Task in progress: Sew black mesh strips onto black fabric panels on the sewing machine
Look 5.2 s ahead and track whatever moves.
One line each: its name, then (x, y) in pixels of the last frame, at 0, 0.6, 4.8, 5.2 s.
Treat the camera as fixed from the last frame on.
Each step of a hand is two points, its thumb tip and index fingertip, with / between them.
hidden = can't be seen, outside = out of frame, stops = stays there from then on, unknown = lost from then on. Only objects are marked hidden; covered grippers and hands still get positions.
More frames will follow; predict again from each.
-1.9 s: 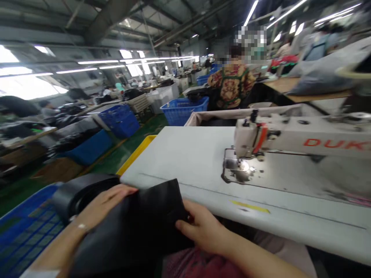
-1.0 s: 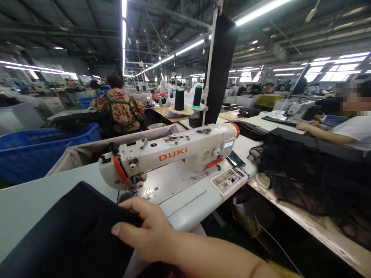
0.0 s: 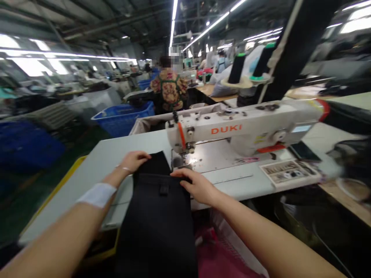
black fabric panel: (159, 212) (160, 206) (153, 185) (153, 185)
right hand: (184, 182)/(175, 176) (176, 194)/(173, 179) (229, 183)/(221, 182) (216, 180)/(216, 180)

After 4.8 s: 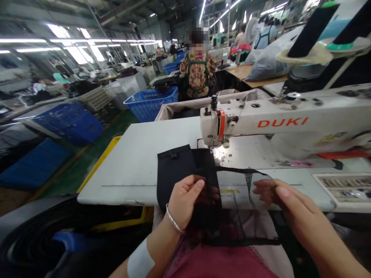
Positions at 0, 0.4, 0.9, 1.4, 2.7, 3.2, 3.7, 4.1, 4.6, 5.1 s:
black fabric panel: (183, 174) (183, 174) (183, 174) (183, 174) (183, 174) (187, 187) (192, 189) (193, 189) (193, 187) (193, 191)
black mesh strip: (238, 205) (233, 206) (234, 216) (218, 204) (236, 191) (190, 175) (198, 179) (198, 180) (199, 181) (199, 184)
left hand: (204, 180)/(207, 183) (207, 184)/(208, 188) (212, 188)/(206, 187) (214, 189)/(209, 188) (199, 179)/(192, 155) (171, 159)/(173, 158) (207, 170)/(210, 163) stops
right hand: (277, 190)/(261, 185) (258, 182)/(255, 181) (259, 180)/(259, 184) (235, 195)/(228, 175) (262, 181)/(254, 163) (214, 165)/(213, 168) (221, 170)/(213, 168) (221, 170)/(214, 166) (221, 170)/(214, 167) (212, 171)/(208, 159)

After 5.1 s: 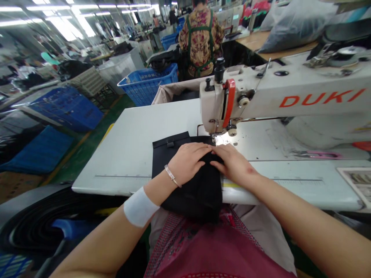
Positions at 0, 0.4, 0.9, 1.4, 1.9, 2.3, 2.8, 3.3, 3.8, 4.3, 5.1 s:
black fabric panel: (190, 185) (187, 182) (184, 184) (191, 181) (193, 181) (192, 181) (191, 180) (190, 179) (191, 179) (186, 168) (186, 174)
black mesh strip: (198, 176) (194, 174) (199, 172) (199, 170) (202, 172) (202, 172) (201, 173) (201, 171) (201, 169) (196, 158) (196, 155)
left hand: (204, 162)/(212, 151) (178, 170)/(165, 153) (181, 152)/(184, 146) (210, 146)/(212, 141) (204, 159)/(215, 150) (206, 157)/(215, 148) (206, 157)/(216, 148) (206, 153)/(215, 144) (206, 150)/(214, 144) (210, 184)/(217, 181) (213, 167)/(216, 155)
right hand: (214, 162)/(209, 149) (218, 181)/(224, 183) (223, 186)/(226, 193) (225, 165)/(216, 157) (224, 160)/(215, 153) (224, 160)/(214, 152) (224, 160)/(215, 153) (223, 159)/(215, 150) (223, 159)/(214, 150) (229, 190)/(218, 180) (229, 191)/(215, 179)

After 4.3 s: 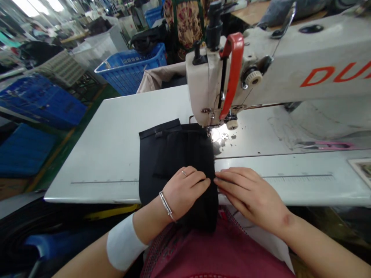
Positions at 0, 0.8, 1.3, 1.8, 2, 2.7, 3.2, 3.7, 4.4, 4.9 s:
black fabric panel: (177, 170) (177, 177) (181, 180) (181, 167) (179, 154) (180, 149) (178, 141) (177, 138) (178, 148) (197, 185)
black mesh strip: (188, 157) (187, 154) (187, 145) (184, 136) (182, 134) (181, 129) (180, 124) (180, 122) (176, 119) (176, 181)
left hand: (205, 188)/(213, 183) (209, 166)/(211, 151) (207, 153)/(210, 140) (204, 142)/(206, 132) (204, 157)/(207, 150) (202, 156)/(210, 145) (201, 150)/(208, 142) (201, 146)/(208, 140) unknown
right hand: (227, 193)/(214, 183) (227, 194)/(211, 182) (221, 183)/(209, 172) (219, 168)/(209, 157) (219, 166)/(209, 157) (220, 168)/(207, 158) (219, 167)/(204, 156) (219, 167)/(204, 155) (208, 177)/(209, 168) (245, 175)/(238, 155)

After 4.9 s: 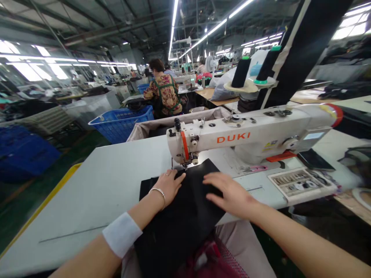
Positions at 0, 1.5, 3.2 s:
black fabric panel: (180, 212) (197, 188) (192, 181)
black mesh strip: (162, 212) (171, 194) (171, 186)
left hand: (179, 183)/(185, 174) (195, 224)/(195, 197) unknown
right hand: (212, 196)/(205, 181) (251, 199)/(233, 189) (197, 200)/(193, 192)

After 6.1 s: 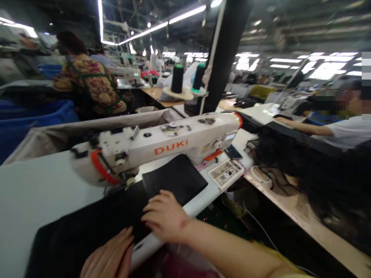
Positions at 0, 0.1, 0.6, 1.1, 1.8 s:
black fabric panel: (128, 210) (139, 207) (145, 201) (147, 200) (145, 204)
black mesh strip: (90, 230) (96, 234) (100, 232) (101, 232) (99, 230)
left hand: (131, 248)/(137, 235) (129, 253)/(135, 241) (132, 249)/(135, 246) (135, 253)/(140, 246) (131, 246)/(134, 239)
right hand: (146, 226)/(143, 222) (149, 224)/(145, 222) (153, 225)/(148, 223) (153, 225)/(147, 224) (152, 252)/(136, 248)

